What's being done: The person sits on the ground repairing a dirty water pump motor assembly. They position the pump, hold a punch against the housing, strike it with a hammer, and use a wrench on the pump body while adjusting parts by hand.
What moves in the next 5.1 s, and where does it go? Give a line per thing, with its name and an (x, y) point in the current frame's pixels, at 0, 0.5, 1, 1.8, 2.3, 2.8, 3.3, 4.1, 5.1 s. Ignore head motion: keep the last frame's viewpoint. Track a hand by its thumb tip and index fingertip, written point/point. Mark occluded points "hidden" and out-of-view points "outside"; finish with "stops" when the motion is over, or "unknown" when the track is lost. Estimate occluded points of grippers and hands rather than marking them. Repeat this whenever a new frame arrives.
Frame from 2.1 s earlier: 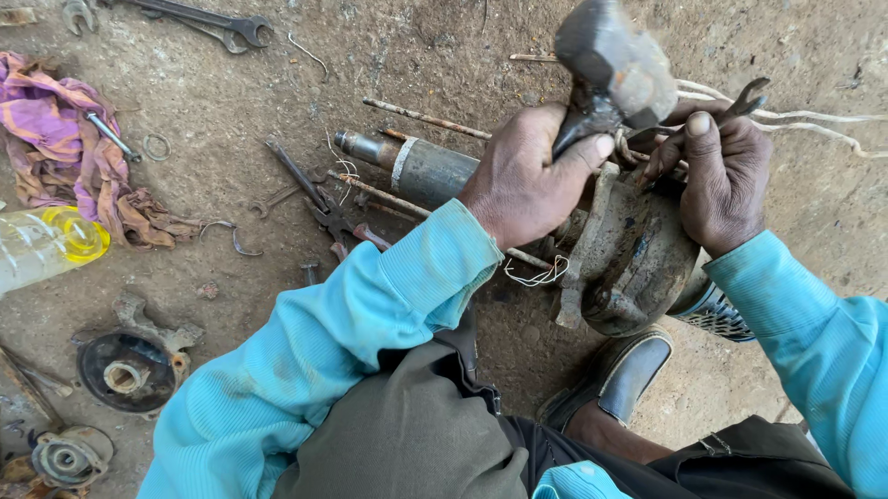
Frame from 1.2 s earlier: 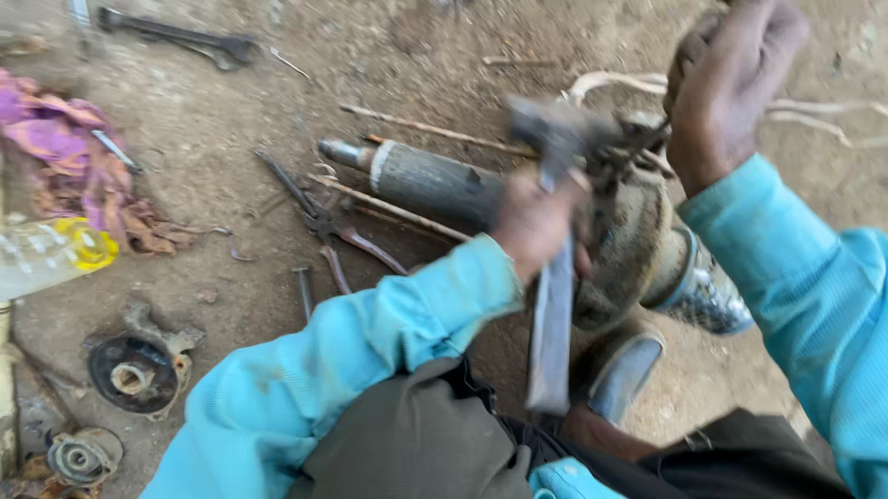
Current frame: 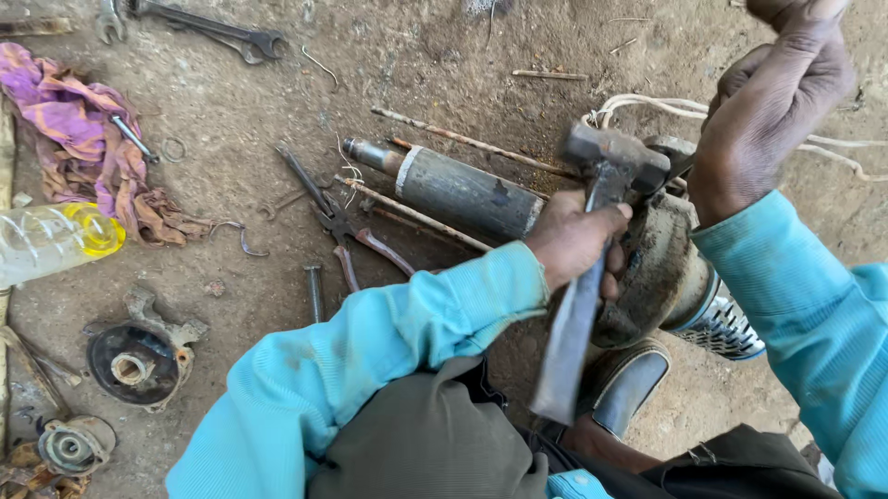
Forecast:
short-handled steel sledge hammer: (598, 229) (592, 227) (567, 178) (705, 138) (731, 171) (747, 193) (714, 151) (714, 128) (707, 75)
rusty open-ended wrench: (679, 169) (679, 166) (681, 153) (692, 136) (698, 127) (694, 132) hidden hidden (669, 139)
dirty water pump motor assembly: (627, 263) (627, 263) (627, 263) (609, 267) (609, 279) (613, 284) (605, 268) (605, 261) (608, 253)
left hand: (623, 203)/(618, 224) (625, 207)/(622, 225) (602, 182)/(594, 194) (685, 184)/(683, 133) (691, 217)/(672, 158) (715, 204)/(683, 156) (703, 179)/(686, 132) (705, 153)/(665, 118) (713, 105)/(671, 86)
right hand: (823, 20)/(745, 30) (802, 12)/(732, 24) (718, 141)/(721, 106) (647, 173)/(653, 149) (660, 193)/(662, 154) (652, 190)/(666, 151) (640, 176)/(669, 133) (641, 167)/(659, 140) (642, 164)/(705, 111)

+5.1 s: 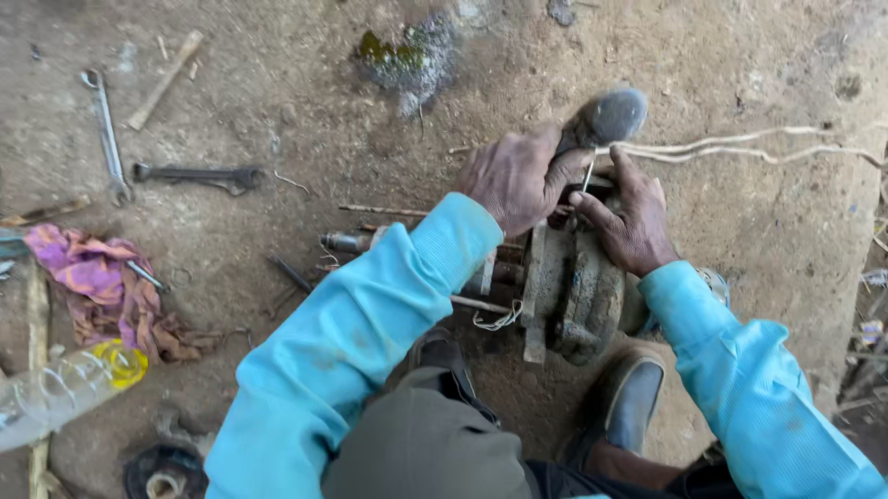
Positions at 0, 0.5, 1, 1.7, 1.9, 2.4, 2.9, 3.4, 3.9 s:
short-handled steel sledge hammer: (586, 130) (603, 111) (606, 80) (592, 93) (630, 45) (625, 35) (604, 48) (581, 98) (404, 159)
left hand: (595, 152)/(565, 142) (605, 143)/(574, 129) (595, 126)/(572, 124) (603, 110)/(573, 109) (607, 96)/(587, 98) (596, 93)/(582, 96) (592, 93)/(569, 100) (582, 121)/(556, 115) (413, 161)/(414, 148)
right hand: (572, 202)/(612, 148) (576, 198)/(615, 142) (573, 206)/(609, 154) (574, 200)/(623, 139) (574, 208)/(622, 146) (575, 206)/(625, 145) (575, 209)/(620, 145) (577, 206)/(623, 143) (590, 198)/(625, 143)

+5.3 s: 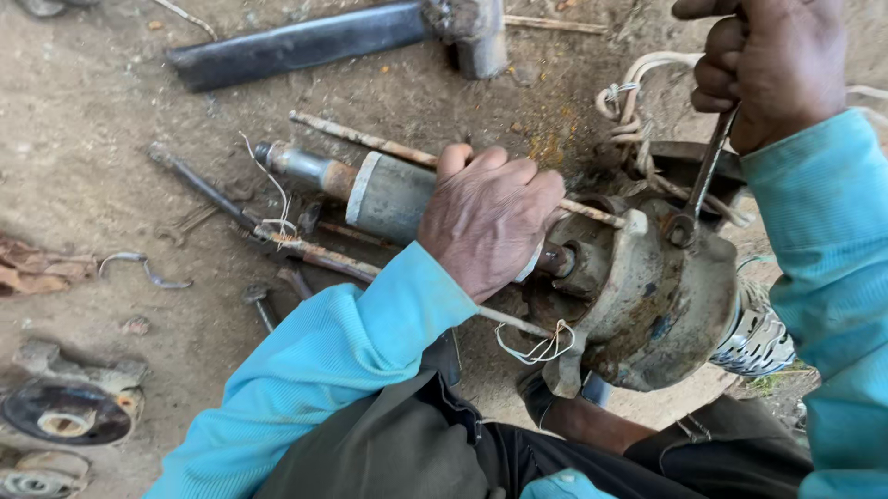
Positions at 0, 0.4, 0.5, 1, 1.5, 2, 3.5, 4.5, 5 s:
short-handled steel sledge hammer: (364, 35) (364, 35) (364, 35) (364, 35) (364, 35) (364, 35) (364, 35) outside (644, 397)
rusty open-ended wrench: (716, 146) (823, 150) (856, 151) (753, 203) (687, 183) (623, 256) (643, 212) (657, 231) (633, 196)
dirty water pump motor assembly: (610, 277) (614, 276) (620, 272) (623, 291) (623, 291) (623, 291) (587, 274) (595, 267) (601, 263)
left hand: (547, 202)/(539, 206) (540, 195)/(536, 198) (542, 201)/(537, 198) (725, 294)/(730, 217) (742, 190)/(682, 201) (674, 241)/(668, 228) (627, 275)/(626, 176) outside (570, 323)/(550, 275)

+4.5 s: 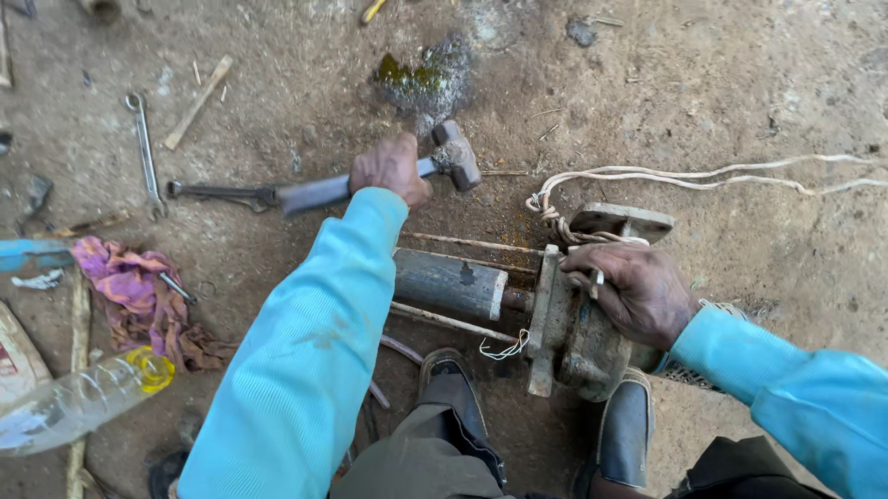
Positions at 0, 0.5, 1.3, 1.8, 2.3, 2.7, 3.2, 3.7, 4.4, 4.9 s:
short-handled steel sledge hammer: (395, 176) (514, 318) (520, 321) (523, 348) (521, 357) (523, 348) (536, 293) (530, 279) (547, 290) (548, 283)
rusty open-ended wrench: (597, 281) (599, 294) (601, 279) (599, 284) (602, 270) (602, 261) hidden hidden hidden (611, 213)
dirty water pump motor assembly: (562, 316) (574, 318) (562, 322) (565, 309) (567, 300) (567, 293) (563, 309) (557, 306) (562, 319) (559, 311)
left hand: (420, 185)/(404, 160) (517, 329)/(497, 298) (528, 313)/(516, 312) (535, 331)/(524, 327) (552, 333)/(531, 324) (555, 335)/(541, 320) (560, 310)/(534, 282) (556, 296)/(528, 269) (555, 304)/(537, 283) (568, 304)/(535, 277)
right hand: (581, 280)/(566, 265) (573, 268)/(569, 246) (574, 264)/(573, 248) (575, 266)/(573, 246) (581, 268)/(579, 251) (579, 264)/(580, 248) (575, 271)/(579, 244) (576, 268)/(585, 235) (579, 317)/(606, 255) (582, 319)/(604, 254)

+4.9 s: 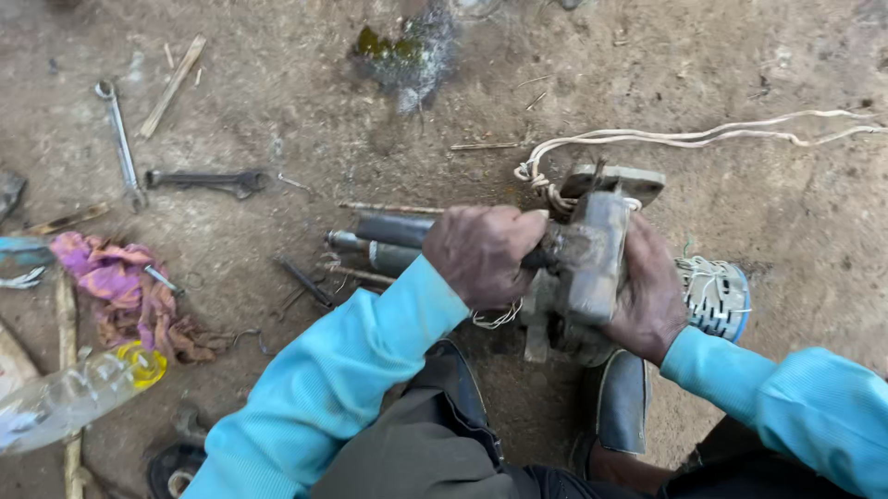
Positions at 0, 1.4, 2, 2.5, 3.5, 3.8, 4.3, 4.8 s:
short-handled steel sledge hammer: (537, 249) (553, 213) (558, 253) (557, 241) (582, 175) (588, 143) (588, 107) (599, 89)
left hand: (560, 273)/(525, 248) (551, 221)/(530, 209) (549, 248)/(527, 232) (552, 230)/(536, 211) (583, 190)/(570, 172) (588, 169)/(577, 151) (568, 145)/(559, 149) (585, 137)/(574, 135)
right hand: (576, 291)/(596, 224) (569, 298)/(594, 226) (571, 303)/(590, 232) (571, 300)/(592, 229) (564, 293)/(613, 221) (568, 299)/(615, 210) (567, 301)/(615, 214) (570, 306)/(617, 218)

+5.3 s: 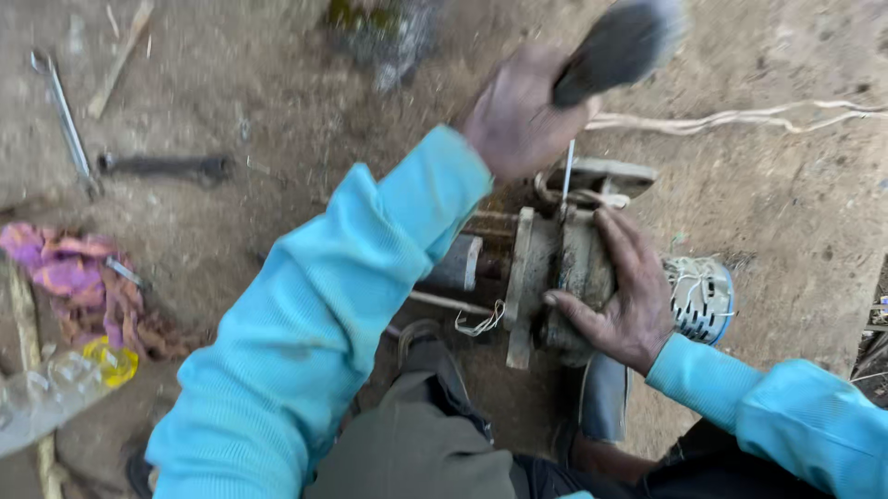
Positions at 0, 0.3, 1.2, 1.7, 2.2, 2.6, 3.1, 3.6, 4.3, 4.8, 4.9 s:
short-handled steel sledge hammer: (597, 67) (577, 54) (482, 106) (324, 141) stops
rusty open-ended wrench: (568, 173) (568, 173) (568, 173) (568, 173) (582, 169) (580, 172) (562, 174) (646, 134) (591, 179) (526, 232) (470, 254)
dirty water pump motor assembly: (541, 277) (543, 279) (543, 273) (543, 271) (544, 280) (544, 276) (543, 279) (546, 278) (547, 318) stops
left hand: (567, 112)/(549, 116) (560, 109)/(538, 99) (458, 140)/(456, 122) (451, 190)/(430, 182) (491, 270)/(478, 220) (496, 276)/(481, 232) (492, 277)/(480, 239) (489, 270)/(476, 231) (578, 245)/(585, 213) (532, 241)/(506, 239) (488, 255)/(466, 256)
right hand: (554, 304)/(604, 214) (553, 301)/(605, 213) (559, 292)/(605, 204) (586, 257)/(613, 187) (610, 87)/(610, 98) (553, 77)/(548, 111) (549, 71)/(564, 99) (663, 21)/(687, 49) (487, 127)/(459, 118) (604, 197)/(578, 136) (559, 221)/(533, 170)

